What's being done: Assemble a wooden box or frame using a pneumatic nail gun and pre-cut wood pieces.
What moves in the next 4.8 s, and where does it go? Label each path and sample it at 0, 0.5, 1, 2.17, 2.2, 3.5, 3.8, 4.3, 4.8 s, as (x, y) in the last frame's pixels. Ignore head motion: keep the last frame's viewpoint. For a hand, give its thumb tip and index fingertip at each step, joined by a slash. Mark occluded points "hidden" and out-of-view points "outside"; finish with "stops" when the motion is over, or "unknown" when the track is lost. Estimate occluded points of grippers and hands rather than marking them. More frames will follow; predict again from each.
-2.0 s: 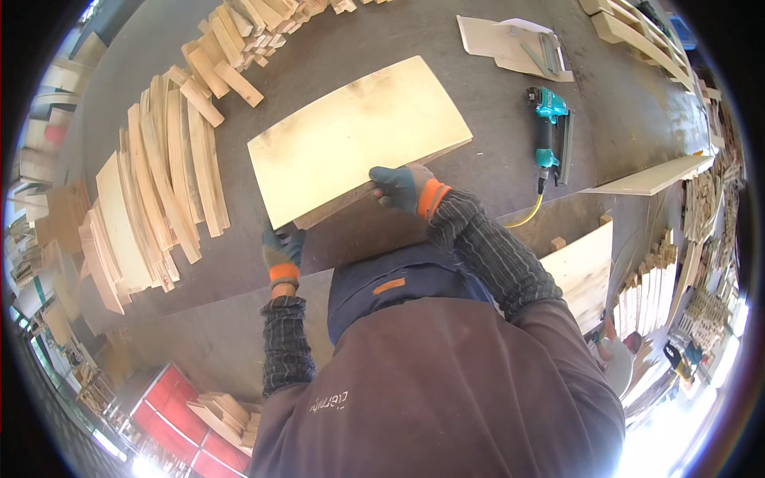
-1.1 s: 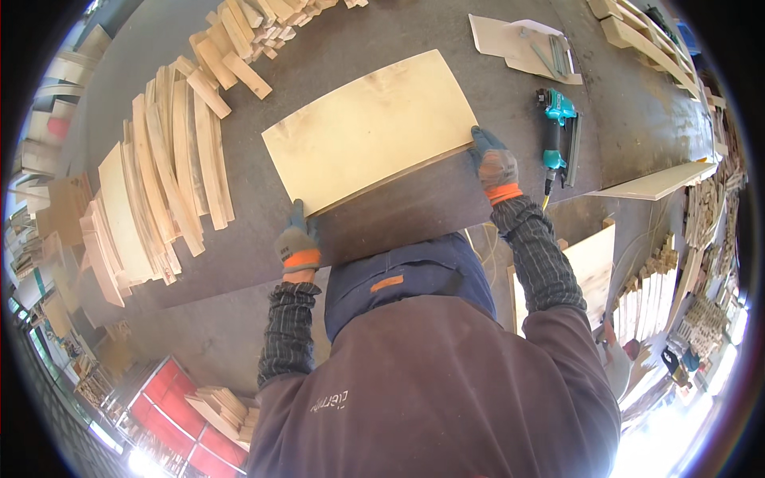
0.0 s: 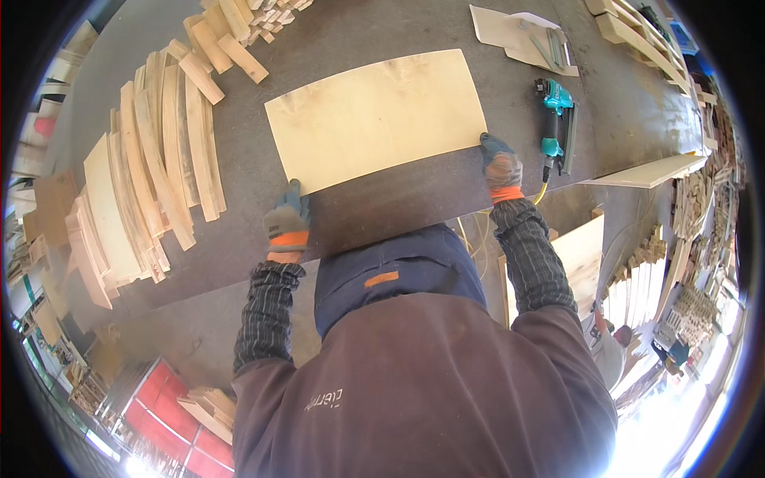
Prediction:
rectangular plywood panel: (375, 117) (378, 115) (392, 111) (384, 114) (384, 114) (394, 108) (390, 104) (380, 110) (378, 109)
teal pneumatic nail gun: (556, 122) (556, 122) (556, 122) (526, 156) (526, 156) (501, 164) (418, 177) (336, 198) (368, 187)
left hand: (307, 198)/(297, 181) (424, 171)/(417, 145) (458, 151)/(456, 140) (459, 149)/(456, 141) (459, 149)/(456, 141) (328, 188)/(324, 175) (331, 186)/(327, 175) (323, 187)/(319, 179) (323, 191)/(317, 180)
right hand: (490, 148)/(485, 137) (488, 149)/(483, 138) (516, 139)/(515, 126) (528, 178)/(519, 171) (527, 178)/(518, 170) (522, 184)/(519, 180) (458, 192)/(444, 184) (373, 203)/(366, 192) (404, 196)/(395, 184)

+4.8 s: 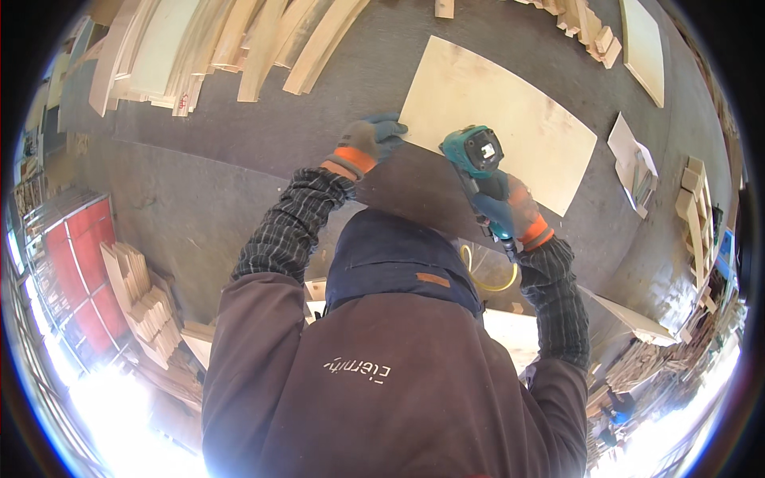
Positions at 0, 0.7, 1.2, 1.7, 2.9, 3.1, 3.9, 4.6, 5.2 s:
rectangular plywood panel: (500, 117) (501, 126) (495, 125) (493, 125) (501, 129) (518, 137) (510, 131) (503, 127) (504, 131)
teal pneumatic nail gun: (482, 174) (542, 210) (563, 231) (576, 242) (565, 232) (576, 245) stops
short wooden block: (445, 7) (445, 7) (445, 7) (445, 7) (445, 7) (445, 7) (445, 7) (427, 30) (423, 79)
left hand: (401, 142)/(404, 129) (398, 139)/(403, 130) (390, 139)/(396, 129) (385, 136)/(394, 126) (403, 148)/(407, 140) (415, 148)/(416, 146) (415, 106)/(420, 90) (425, 37)/(433, 38) (413, 80)/(428, 89)
right hand: (483, 200)/(476, 184) (539, 232)/(533, 221) (558, 251)/(552, 239) (567, 257)/(562, 249) (559, 249)/(559, 250) (567, 259)/(567, 259) unknown

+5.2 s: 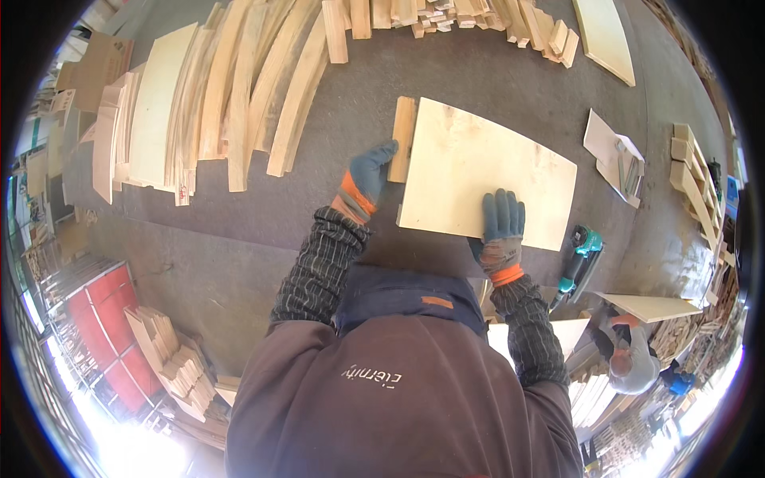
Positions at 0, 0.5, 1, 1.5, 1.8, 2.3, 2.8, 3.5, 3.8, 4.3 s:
rectangular plywood panel: (490, 171) (490, 187) (490, 195) (494, 194) (496, 195) (494, 198) (493, 196) (493, 191) (495, 191) (497, 197)
teal pneumatic nail gun: (580, 262) (580, 262) (580, 262) (580, 262) (580, 262) (580, 262) (585, 249) (536, 282) (490, 274) (500, 274)
short wooden block: (403, 140) (418, 180) (417, 194) (420, 193) (422, 194) (416, 187) (421, 187) (425, 185) (429, 187) (432, 191)
left hand: (393, 143)/(410, 145) (415, 190)/(433, 194) (415, 207)/(437, 206) (418, 207)/(438, 207) (414, 197)/(422, 206) (428, 192)/(421, 199) (435, 192)/(425, 197) (440, 191)/(433, 198) (444, 195)/(434, 201) (444, 199)/(436, 207)
right hand: (474, 228)/(492, 194) (484, 246)/(501, 214) (482, 254)/(499, 220) (482, 255)/(501, 221) (486, 256)/(502, 223) (550, 247)/(583, 229) (573, 266)/(576, 270) (540, 310)/(530, 294) (496, 299)/(482, 283) (505, 294)/(489, 274)

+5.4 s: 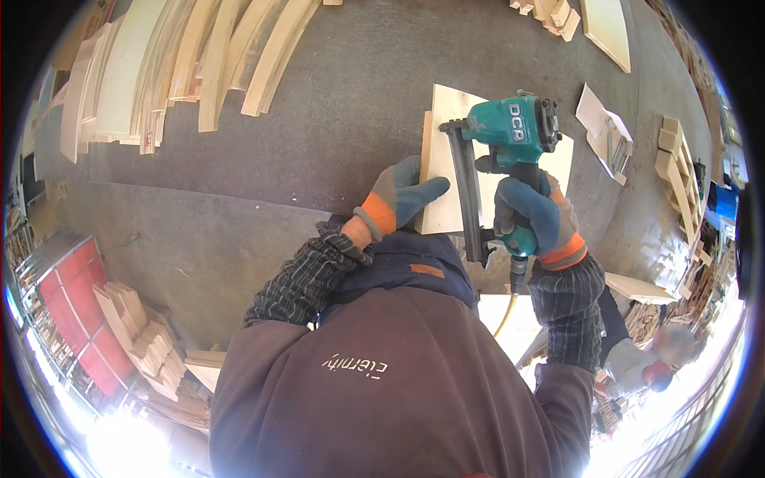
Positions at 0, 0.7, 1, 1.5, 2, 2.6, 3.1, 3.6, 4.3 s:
rectangular plywood panel: (496, 165) (494, 164) (491, 163) (492, 158) (471, 150) (458, 146) (458, 146) (458, 146) (451, 145)
teal pneumatic nail gun: (504, 167) (497, 184) (506, 198) (491, 206) (534, 213) (576, 221) stops
short wooden block: (427, 155) (422, 155) (420, 153) (419, 144) (391, 136) hidden hidden hidden hidden
short wooden block: outside outside outside outside outside outside outside (583, 140) (607, 231)
left hand: (447, 181)/(440, 169) (441, 179)/(436, 166) (436, 171)/(434, 168) (426, 144)/(429, 157) (404, 148)/(393, 157) (347, 2)/outside outside (515, 154)/(518, 138) (548, 146)/(537, 116)
right hand: (509, 185)/(489, 171) (501, 206)/(485, 196) (508, 215)/(489, 202) (494, 227)/(480, 219) (527, 225)/(521, 215) (566, 224)/(569, 229) (577, 228)/(585, 220) (527, 192)/(536, 167) (553, 235)/(565, 231)

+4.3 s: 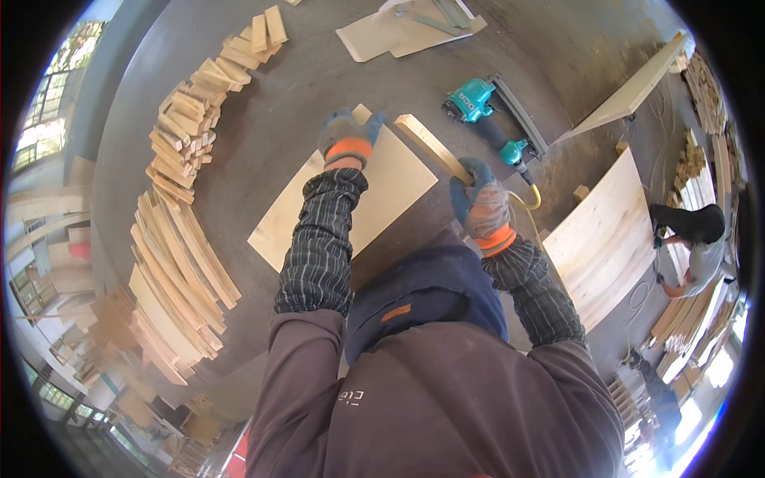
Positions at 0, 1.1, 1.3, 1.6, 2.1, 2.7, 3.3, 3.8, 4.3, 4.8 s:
rectangular plywood panel: (349, 197) (356, 245) (357, 246) (358, 248) (358, 248) (358, 250) (357, 254) (358, 244) (362, 247) (367, 243)
teal pneumatic nail gun: (494, 121) (494, 121) (494, 121) (494, 121) (494, 121) (494, 121) (496, 117) (508, 188) (457, 321) (457, 319)
short wooden block: (434, 148) (421, 222) (423, 235) (423, 231) (425, 230) (427, 230) hidden hidden hidden hidden
left hand: (380, 118)/(350, 111) (408, 175)/(380, 165) (408, 175)/(382, 166) (413, 186)/(388, 173) (413, 189)/(392, 177) (419, 199)/(398, 190) (407, 209)/(400, 197) (407, 193)/(403, 182) (414, 197)/(408, 182) (420, 189)/(418, 181)
right hand: (459, 181)/(466, 163) (451, 268)/(440, 248) (460, 273)/(435, 258) (451, 253)/(434, 252) (447, 263)/(429, 260) (450, 265)/(434, 258) (488, 129)/(501, 103) (507, 204)/(511, 193) (476, 346)/(463, 310) (481, 346)/(469, 313)

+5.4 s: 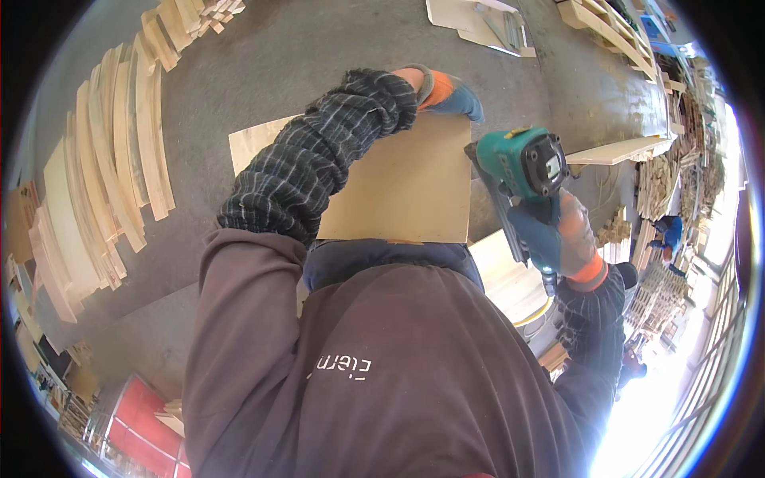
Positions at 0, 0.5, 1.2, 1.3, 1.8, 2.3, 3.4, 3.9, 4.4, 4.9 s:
rectangular plywood panel: (371, 173) (372, 175) (367, 173) (362, 170) (306, 163) stops
teal pneumatic nail gun: (522, 189) (509, 195) (517, 236) (532, 228) (511, 149) (496, 100) (503, 113) stops
long wooden slat: (149, 143) (149, 143) (149, 143) (149, 143) (149, 143) (149, 143) (160, 157) (271, 98) (274, 108) (278, 115)
short wooden block: hidden hidden hidden hidden hidden (130, 67) (165, 121) (193, 108) stops
left hand: (460, 125)/(470, 123) (464, 124)/(463, 120) (462, 114)/(464, 113) (454, 109)/(450, 106) (400, 89)/(391, 77) (289, 115)/(273, 105) (233, 263)/(239, 250) (204, 165)/(199, 146) (198, 158)/(194, 146) (206, 159)/(204, 156)
right hand: (518, 216)/(516, 206) (511, 216)/(512, 212) (514, 263)/(512, 257) (526, 252)/(525, 244) (511, 154)/(511, 143) (502, 127)/(512, 110) (419, 105)/(424, 82) (415, 78)/(425, 61) (379, 72)/(381, 63) (388, 69)/(395, 62)

